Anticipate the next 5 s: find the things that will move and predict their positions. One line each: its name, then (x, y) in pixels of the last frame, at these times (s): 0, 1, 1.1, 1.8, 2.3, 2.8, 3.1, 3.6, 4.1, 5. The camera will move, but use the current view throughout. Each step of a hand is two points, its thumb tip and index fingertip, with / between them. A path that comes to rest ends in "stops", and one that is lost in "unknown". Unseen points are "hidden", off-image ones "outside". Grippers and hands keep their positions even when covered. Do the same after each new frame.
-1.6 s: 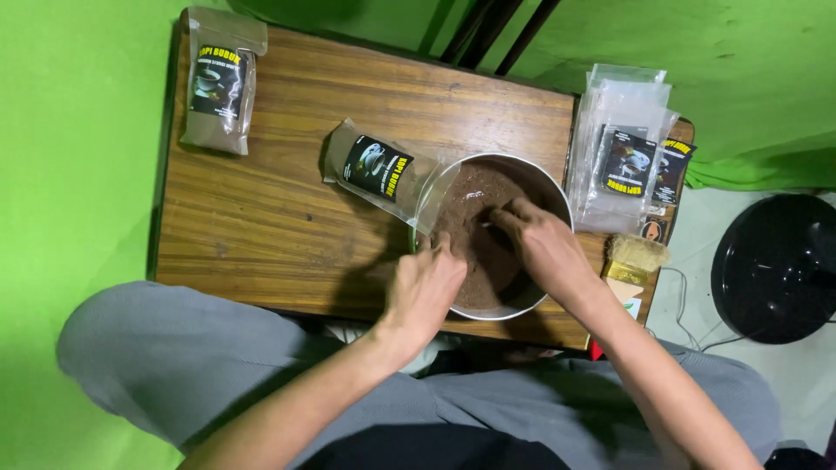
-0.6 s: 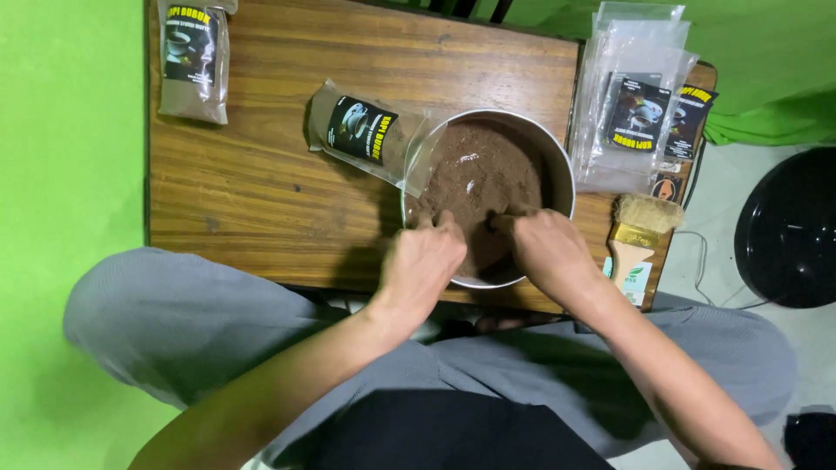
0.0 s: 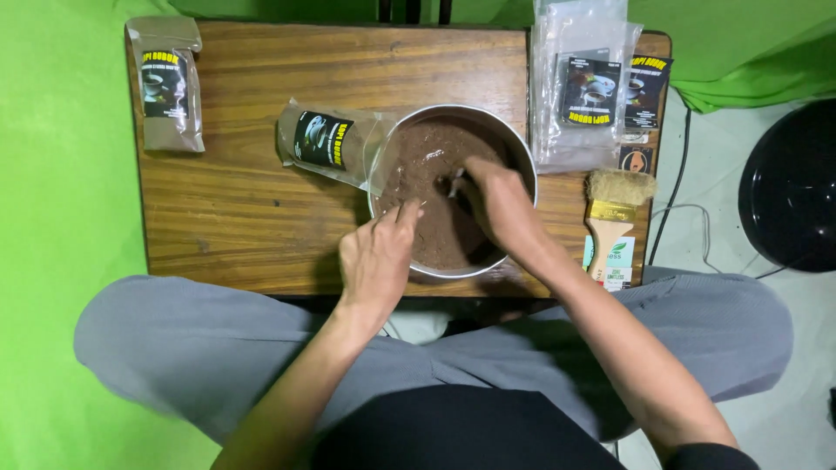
small metal spoon: (456, 184) (424, 182) (403, 187) (462, 209) (480, 181) (438, 182) (489, 173) (465, 183) (438, 193) (425, 191)
clear unlabelled plastic bag: (418, 180) (402, 188) (395, 192) (419, 183) (416, 176) (417, 166) (418, 173) (419, 169) (416, 169) (411, 164)
left hand: (420, 214)/(416, 206) (406, 223)/(396, 220) (399, 219)/(393, 209) (435, 228)/(428, 221) (425, 211)/(421, 213) (408, 196)/(406, 194) (424, 209)/(419, 210) (395, 208)/(398, 200) (417, 206)/(413, 204) (394, 202)/(390, 202)
right hand: (457, 186)/(460, 188) (431, 174)/(433, 171) (403, 184)/(407, 183) (473, 223)/(466, 214) (494, 174)/(489, 169) (443, 188)/(443, 190) (492, 162)/(490, 159) (491, 183)/(484, 176) (439, 205)/(436, 201) (432, 203)/(431, 201)

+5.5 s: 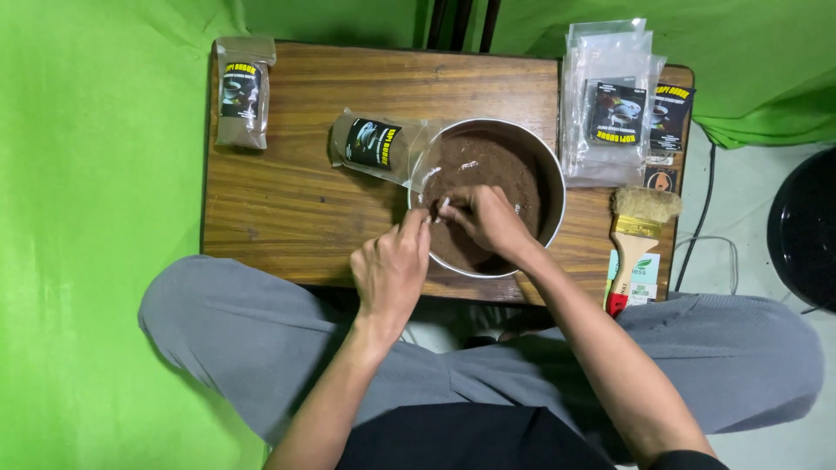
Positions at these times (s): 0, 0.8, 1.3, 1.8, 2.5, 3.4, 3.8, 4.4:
small metal spoon: (443, 208) (460, 183) (480, 216) (486, 216) (486, 228) (469, 220) (485, 218) (491, 221)
left hand: (425, 225)/(425, 217) (422, 212)/(421, 204) (445, 227)/(445, 223) (442, 226)/(441, 226) (430, 225)/(429, 228) (443, 220)/(443, 225) (449, 232)/(448, 232) (433, 231)/(437, 233)
right hand: (441, 212)/(439, 213) (466, 183)/(465, 186) (488, 217)/(478, 217) (506, 210)/(497, 210) (493, 226)/(494, 227) (470, 225)/(471, 227) (498, 222)/(490, 217) (501, 228)/(490, 224)

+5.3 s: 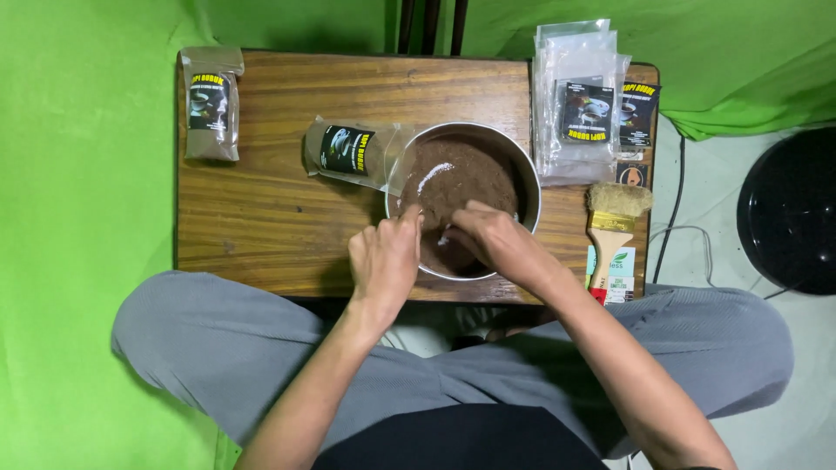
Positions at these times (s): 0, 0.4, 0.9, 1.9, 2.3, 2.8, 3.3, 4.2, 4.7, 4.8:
small metal spoon: (447, 235) (411, 236) (433, 215) (477, 252) (478, 231) (479, 207) (472, 209) (412, 200) (426, 161) (455, 146)
left hand: (419, 219)/(416, 218) (398, 216)/(398, 206) (398, 220)/(403, 212) (408, 231)/(414, 223) (396, 234)/(407, 223) (444, 220)/(444, 220) (437, 207)/(440, 204) (407, 222)/(408, 210) (409, 226)/(412, 216) (408, 226)/(411, 217)
right hand: (456, 236)/(461, 239) (418, 239)/(419, 242) (444, 214)/(440, 214) (481, 262)/(485, 266) (499, 218)/(499, 212) (480, 223)/(486, 215) (475, 218)/(476, 200) (421, 207)/(413, 200) (439, 172)/(428, 166) (471, 163)/(463, 154)

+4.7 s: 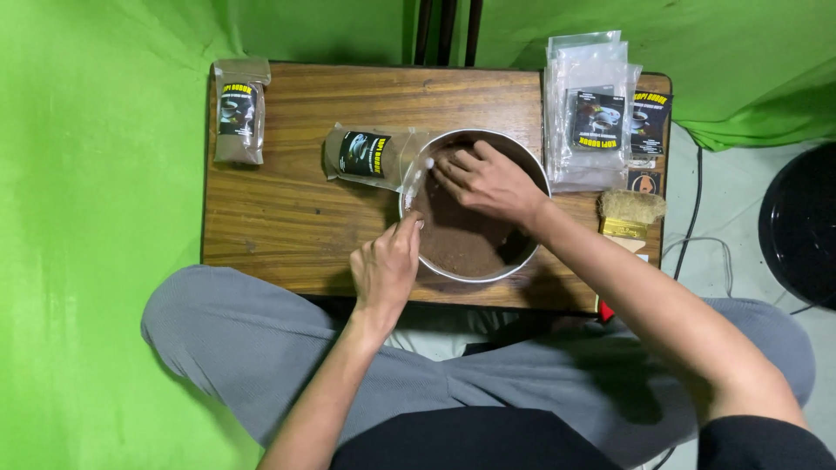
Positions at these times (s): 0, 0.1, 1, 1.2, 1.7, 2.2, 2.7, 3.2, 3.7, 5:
small metal spoon: (434, 166) (463, 151) (458, 204) (446, 158) (475, 173) (483, 190) (492, 208) (491, 214) (490, 211) (451, 211)
clear unlabelled plastic bag: (422, 193) (429, 189) (438, 184) (429, 184) (441, 185) stops
left hand: (416, 227)/(419, 218) (415, 228)/(418, 219) (430, 205)/(440, 189) (429, 222)/(439, 200) (436, 224)/(440, 217) (417, 234)/(429, 225) (446, 220)/(447, 221) (441, 219)/(435, 223) (430, 216)/(425, 219) (432, 222)/(429, 222)
right hand: (447, 176)/(436, 170) (478, 168)/(471, 159) (477, 219)/(474, 224) (465, 179)/(460, 182) (481, 191)/(489, 189) (517, 206)/(515, 201) (496, 224)/(496, 217) (498, 210)/(497, 196) (502, 210)/(498, 197) (455, 222)/(454, 216)

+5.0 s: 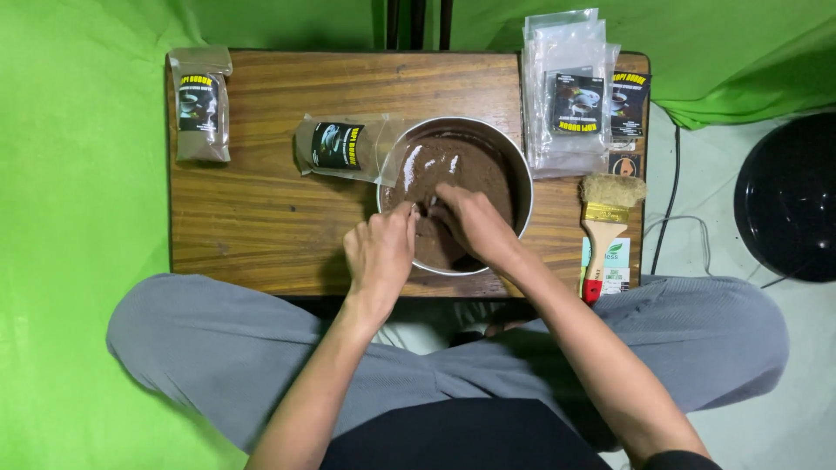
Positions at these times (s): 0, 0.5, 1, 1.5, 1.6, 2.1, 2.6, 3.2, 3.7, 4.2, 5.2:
small metal spoon: (432, 204) (458, 205) (453, 194) (448, 184) (435, 203) (442, 238) (449, 204) (461, 220) (452, 197) (452, 191) (454, 225)
left hand: (414, 216)/(411, 216) (433, 220)/(430, 224) (406, 216)/(405, 221) (418, 207)/(418, 210) (424, 216)/(419, 224) (416, 222)/(412, 222) (428, 232)/(428, 228) (440, 218)/(441, 216) (433, 221)/(438, 217) (438, 206)/(438, 200) (422, 202)/(432, 194)
right hand: (438, 215)/(436, 209) (457, 217)/(464, 214) (489, 191)/(487, 189) (466, 192)/(459, 187) (447, 212)/(445, 208) (449, 238)/(448, 238) (459, 205)/(455, 205) (467, 232)/(468, 229) (454, 198)/(454, 203) (460, 182)/(459, 186) (461, 228)/(453, 234)

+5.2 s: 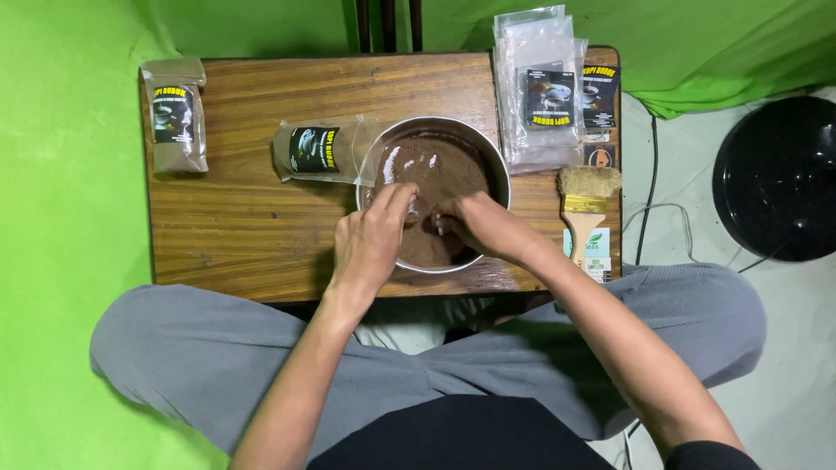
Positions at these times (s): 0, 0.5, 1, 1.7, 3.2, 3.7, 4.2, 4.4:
small metal spoon: (439, 223) (431, 231) (447, 199) (439, 201) (437, 204) (443, 220) (425, 196) (422, 215)
left hand: (406, 202)/(415, 193) (410, 222)/(411, 228) (422, 215)/(422, 222) (413, 191)/(419, 182) (398, 215)/(408, 221) (410, 205)/(415, 205) (401, 213)/(409, 212) (397, 198)/(401, 192)
right hand: (446, 226)/(438, 233) (436, 234)/(427, 236) (452, 193)/(447, 196) (442, 203)/(439, 204) (444, 195)/(438, 197) (452, 228)/(448, 235) (434, 183)/(429, 186) (425, 218)/(424, 224)

